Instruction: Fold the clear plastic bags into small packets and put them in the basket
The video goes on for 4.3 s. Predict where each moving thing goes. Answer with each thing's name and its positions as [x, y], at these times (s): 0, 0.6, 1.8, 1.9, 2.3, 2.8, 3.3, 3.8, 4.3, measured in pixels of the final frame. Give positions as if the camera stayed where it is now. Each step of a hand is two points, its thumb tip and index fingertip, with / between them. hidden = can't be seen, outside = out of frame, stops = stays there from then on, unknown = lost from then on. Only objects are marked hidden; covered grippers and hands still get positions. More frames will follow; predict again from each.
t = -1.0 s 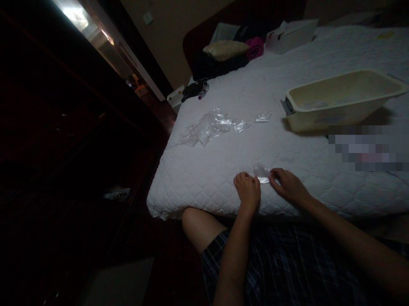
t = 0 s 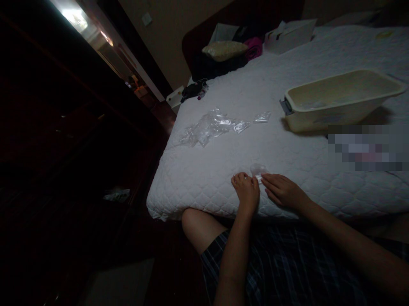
small folded clear plastic bag: [258, 173] [261, 173] [262, 176] [262, 176] [262, 175] [263, 175] [263, 175] [265, 175] [271, 175]
left hand: [253, 178]/[253, 180] [262, 184]/[265, 175] [262, 183]/[259, 169] [262, 182]/[259, 169] [263, 182]/[259, 169] [264, 182]/[258, 170] [263, 182]/[258, 170] [268, 187]/[260, 171] [261, 181]/[264, 177]
right hand: [267, 189]/[258, 181] [267, 190]/[259, 183] [261, 184]/[257, 170] [262, 186]/[257, 170] [265, 188]/[258, 170] [267, 186]/[261, 169] [275, 186]/[264, 171] [277, 180]/[269, 175] [283, 179]/[276, 170]

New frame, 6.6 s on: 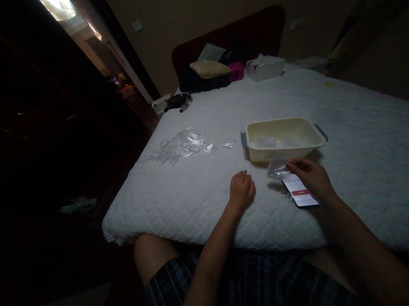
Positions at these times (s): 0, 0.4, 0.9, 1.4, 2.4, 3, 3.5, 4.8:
small folded clear plastic bag: [279, 169] [304, 136] [294, 143] [288, 145] [289, 148] [293, 143] stops
left hand: [252, 184]/[251, 177] [252, 186]/[253, 180] [252, 186]/[253, 180] [252, 186]/[254, 180] [253, 186]/[254, 180] [245, 197]/[244, 187] [208, 213]/[204, 202] [211, 159]/[214, 160]
right hand: [284, 164]/[288, 163] [307, 129]/[310, 125] [295, 136]/[293, 131] [288, 143]/[287, 142] [290, 145]/[289, 145] [244, 177]/[240, 176] [217, 197]/[216, 187] [223, 192]/[220, 189]

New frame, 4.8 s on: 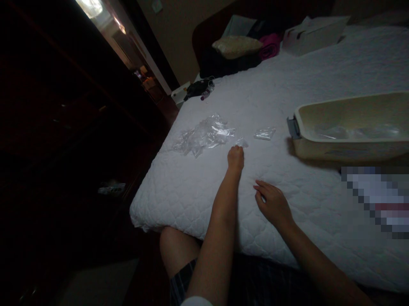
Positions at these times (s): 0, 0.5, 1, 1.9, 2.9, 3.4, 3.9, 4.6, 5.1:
crinkled clear plastic bag: [240, 144] [240, 161] [244, 196] [245, 203] [244, 197] [244, 203] [242, 205] [257, 208] [248, 218]
left hand: [240, 152]/[242, 153] [238, 164]/[241, 165] [240, 203]/[240, 205] [245, 204]/[242, 205] [230, 200]/[227, 204] [226, 197]/[228, 198] [222, 197]/[227, 202] [236, 210]/[224, 190] [229, 206]/[234, 204]
right hand: [258, 192]/[253, 188] [258, 192]/[253, 188] [253, 198]/[252, 187] [252, 207]/[247, 200] [259, 204]/[264, 203] [257, 207]/[262, 203] [253, 210]/[243, 205] [271, 188]/[266, 184] [258, 193]/[260, 196]

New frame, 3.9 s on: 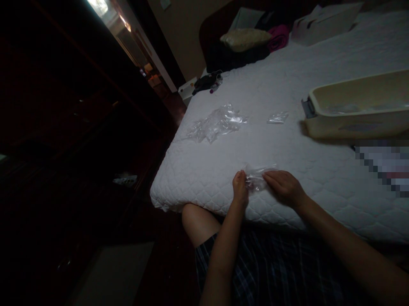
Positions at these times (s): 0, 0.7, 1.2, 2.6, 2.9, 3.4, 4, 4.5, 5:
crinkled clear plastic bag: [260, 178] [275, 176] [267, 187] [259, 167] [265, 182] [264, 180] [266, 181] [267, 182] [268, 178]
left hand: [242, 170]/[245, 177] [256, 179]/[242, 166] [250, 176]/[252, 178] [239, 178]/[243, 170] [240, 174]/[241, 173] [242, 174]/[242, 175] [243, 176]/[241, 173] [246, 181]/[241, 166] [248, 180]/[248, 174]
right hand: [270, 182]/[261, 177] [289, 157]/[284, 155] [276, 164]/[277, 168] [276, 153]/[279, 154] [275, 170]/[277, 174] [276, 173]/[279, 164] [277, 162]/[279, 162] [274, 158]/[271, 156] [265, 157]/[263, 153]

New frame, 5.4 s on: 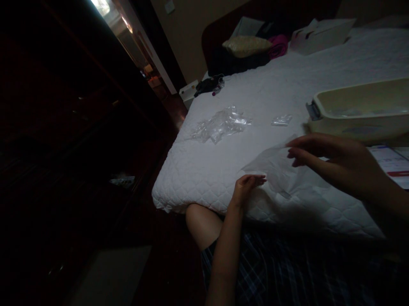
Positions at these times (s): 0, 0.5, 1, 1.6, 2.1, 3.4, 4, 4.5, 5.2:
crinkled clear plastic bag: [282, 172] [282, 173] [286, 171] [278, 175] [276, 178] [273, 171] [275, 172] stops
left hand: [255, 176]/[258, 177] [252, 178]/[246, 168] [253, 172]/[257, 176] [247, 171]/[252, 172] [242, 169]/[245, 168] [242, 173]/[244, 179] [257, 182]/[257, 171] [257, 182]/[257, 172] [252, 189]/[253, 180]
right hand: [290, 153]/[286, 150] [298, 148]/[297, 148] [297, 138]/[298, 137] [277, 145]/[279, 145] [275, 147]/[277, 140] [273, 142]/[272, 138] [277, 171]/[271, 159] [288, 158]/[285, 146] [288, 176]/[280, 168]

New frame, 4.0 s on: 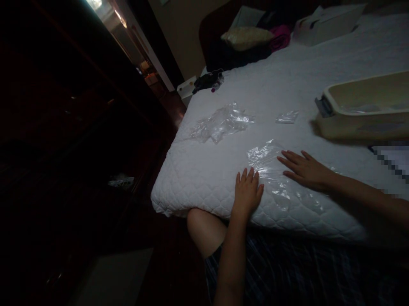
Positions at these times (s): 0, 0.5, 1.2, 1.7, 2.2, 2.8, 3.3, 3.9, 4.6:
left hand: [263, 185]/[262, 174] [263, 186]/[263, 175] [258, 192]/[258, 183] [258, 195]/[254, 179] [249, 186]/[250, 178] [246, 185]/[251, 178] [249, 183]/[255, 181] [253, 183]/[255, 181] [252, 179]/[253, 179]
right hand: [283, 173]/[276, 160] [295, 159]/[292, 146] [296, 179]/[287, 170] [314, 175]/[311, 170] [298, 174]/[300, 174] [264, 192]/[256, 191] [264, 194]/[255, 189] [258, 199]/[255, 183] [266, 177]/[261, 171]

